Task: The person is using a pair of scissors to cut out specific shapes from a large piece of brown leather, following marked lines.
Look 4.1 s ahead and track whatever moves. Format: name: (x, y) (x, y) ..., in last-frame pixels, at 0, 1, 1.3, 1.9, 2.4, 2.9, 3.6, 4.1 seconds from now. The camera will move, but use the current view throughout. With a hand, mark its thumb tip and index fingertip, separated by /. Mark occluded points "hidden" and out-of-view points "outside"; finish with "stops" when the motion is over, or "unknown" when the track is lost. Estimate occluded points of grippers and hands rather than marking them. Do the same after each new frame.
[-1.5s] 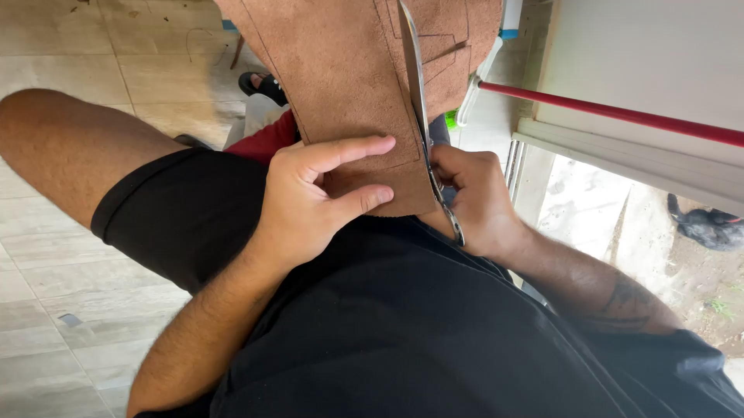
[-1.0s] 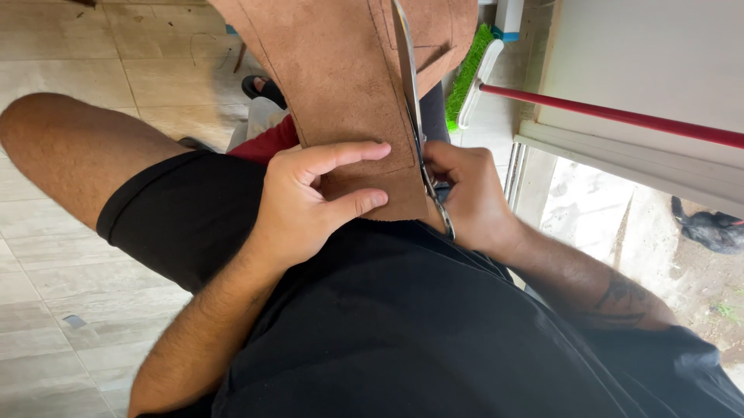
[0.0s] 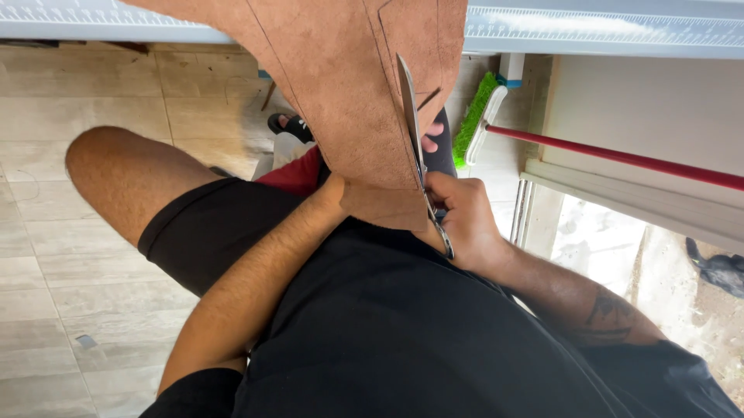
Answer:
large metal scissors: (422, 180) (413, 172) (429, 199) (417, 165) (362, 150) (380, 141) (352, 215) (340, 224)
large marked brown leather sheet: (360, 75) (186, 11) stops
small brown leather piece: hidden (224, 163) (233, 178) (255, 195) (261, 207) (269, 168) (159, 148) (219, 153)
left hand: (332, 154)/(344, 126) (229, 180)/(239, 171) (235, 191)/(224, 170) (255, 205)/(233, 154) (214, 227)/(161, 138) (264, 204)/(128, 185) (219, 192)/(139, 151) (253, 195)/(159, 139)
right hand: (407, 209)/(417, 210) (408, 220)/(406, 200) (434, 243)/(428, 228) (386, 222)/(382, 176) (322, 216)/(326, 155) (319, 202)/(340, 149) (352, 265)/(340, 236) (348, 262)/(332, 242)

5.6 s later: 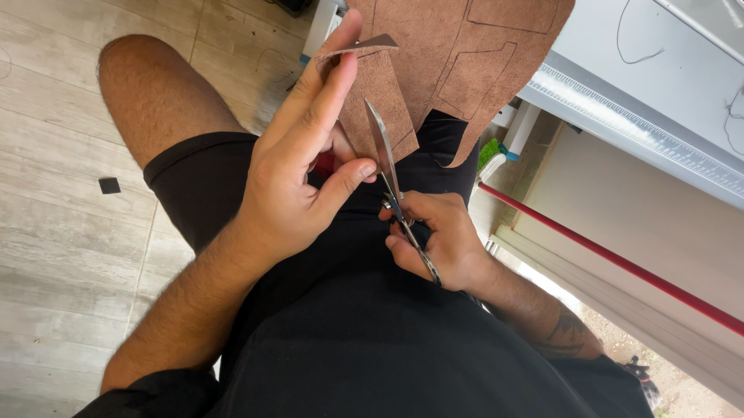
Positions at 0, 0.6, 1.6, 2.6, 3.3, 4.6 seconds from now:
small brown leather piece: (374, 102) (371, 102) (377, 103) (356, 110) (342, 142) (348, 146)
left hand: (374, 145)/(353, 60) (373, 149)/(348, 58) (377, 153)/(353, 64) (369, 142)/(312, 75) (368, 154)/(335, 113) (374, 156)/(338, 110)

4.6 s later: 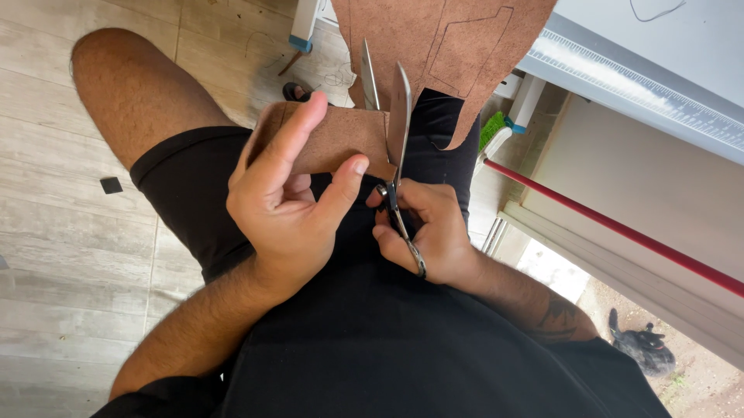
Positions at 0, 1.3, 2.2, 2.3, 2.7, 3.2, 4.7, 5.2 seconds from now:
large metal scissors: (391, 192) (394, 189) (452, 150) (446, 146) (468, 137) (466, 129) (387, 196) (386, 200)
small brown leather piece: (329, 139) (338, 141) (369, 198) (370, 208) (386, 177) (376, 190) (344, 174) (340, 175)
left hand: (359, 148)/(314, 101) (364, 155)/(323, 104) (358, 238)/(384, 90) (353, 247)/(394, 108) (362, 173)/(365, 114) (379, 161)/(375, 186) (337, 137)/(326, 167) (330, 135)/(321, 163)
right hand: (380, 227)/(374, 206) (384, 217)/(378, 200) (395, 202)/(406, 158) (387, 206)/(401, 156) (404, 185)/(415, 152) (419, 175)/(425, 142) (384, 231)/(376, 210) (385, 232)/(379, 218)

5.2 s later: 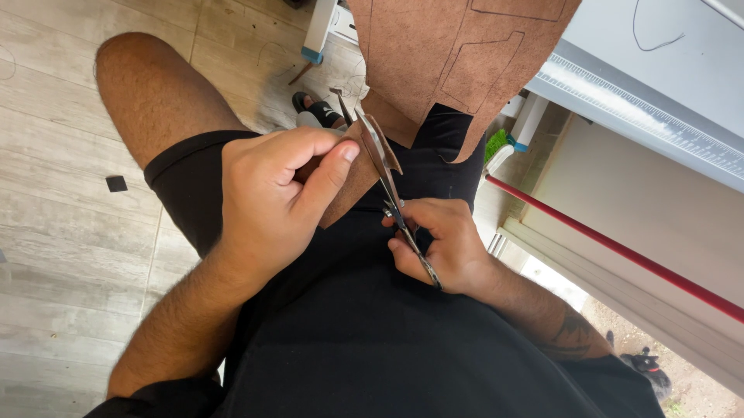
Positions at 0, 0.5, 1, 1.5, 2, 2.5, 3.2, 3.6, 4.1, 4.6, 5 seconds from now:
large metal scissors: (394, 207) (393, 203) (393, 204) (397, 207) (398, 208) (400, 212) (398, 210) (395, 208) (396, 208) (398, 187) (399, 187)
small brown leather piece: (356, 180) (361, 189) (362, 190) (365, 200) (367, 204) (369, 209) (364, 211) (360, 213) (364, 213) (374, 227) (379, 232)
left hand: (349, 141)/(338, 168) (361, 151)/(346, 176) (362, 153)/(347, 178) (368, 162)/(355, 186) (370, 166)/(354, 192) (373, 170)/(357, 195) (364, 157)/(352, 179) (363, 161)/(353, 180) (365, 161)/(354, 180) (374, 166)/(362, 186) (376, 168)/(360, 188)
right hand: (392, 238)/(387, 224) (391, 238)/(382, 219) (392, 236)/(386, 221) (391, 236)/(384, 218) (394, 236)/(387, 223) (392, 233)/(400, 231) (394, 245)/(395, 243) (391, 239)/(394, 237) (393, 236)/(391, 231) (387, 238)/(399, 240) (378, 250)/(396, 241)

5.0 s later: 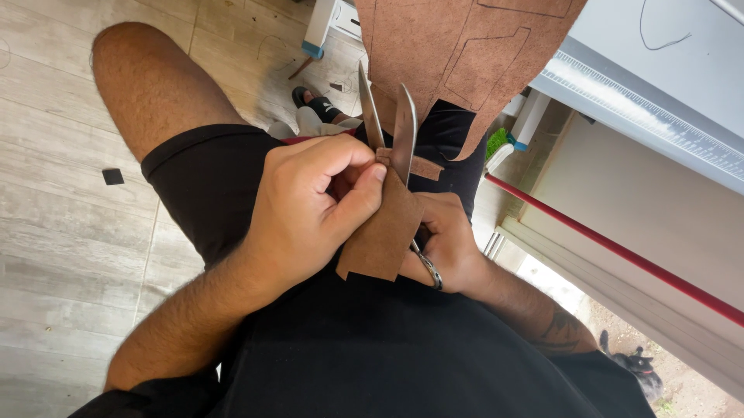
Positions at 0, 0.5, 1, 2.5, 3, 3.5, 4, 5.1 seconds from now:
large metal scissors: (400, 183) (395, 185) (403, 188) (408, 211) (403, 215) (404, 216) (404, 217) (434, 199)
small brown leather piece: (380, 229) (374, 230) (385, 232) (354, 236) (348, 241) (349, 242) (347, 242) (253, 79)
left hand: (378, 164)/(362, 184) (371, 164)/(356, 186) (384, 168)/(372, 190) (373, 175)/(365, 191) (363, 184)/(359, 195) (362, 186)/(361, 197) (359, 186)/(354, 200) (81, 28)/outside
right hand: (379, 247)/(396, 238) (387, 234)/(396, 235) (382, 240)/(405, 239) (404, 239)/(412, 237) (404, 242)/(408, 238) (404, 244)/(398, 228) (405, 243)/(396, 227) (417, 232)/(412, 220)

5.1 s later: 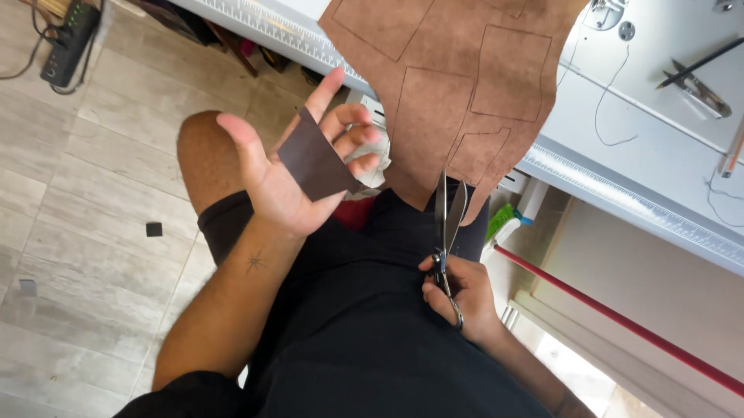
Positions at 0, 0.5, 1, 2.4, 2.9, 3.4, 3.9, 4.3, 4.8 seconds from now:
large metal scissors: (442, 255) (433, 253) (431, 242) (462, 263) (470, 253) (474, 245) (473, 245) (471, 248) (466, 251)
large marked brown leather sheet: (453, 72) (453, 72) (453, 72) (453, 72) (442, 73) (439, 115) (434, 135) (434, 142) (434, 144)
small brown leather piece: (314, 157) (324, 148) outside hidden hidden hidden hidden hidden hidden
left hand: (219, 124)/(346, 75) (295, 103)/(359, 71) outside (409, 168)/(377, 140) (424, 182)/(407, 149) (422, 193)/(403, 160) (419, 195)/(402, 156) stops
right hand: (426, 284)/(423, 273) (422, 275)/(419, 264) (423, 261)/(421, 250) (454, 293)/(455, 287) (457, 282)/(456, 275) (456, 270)/(455, 268) stops

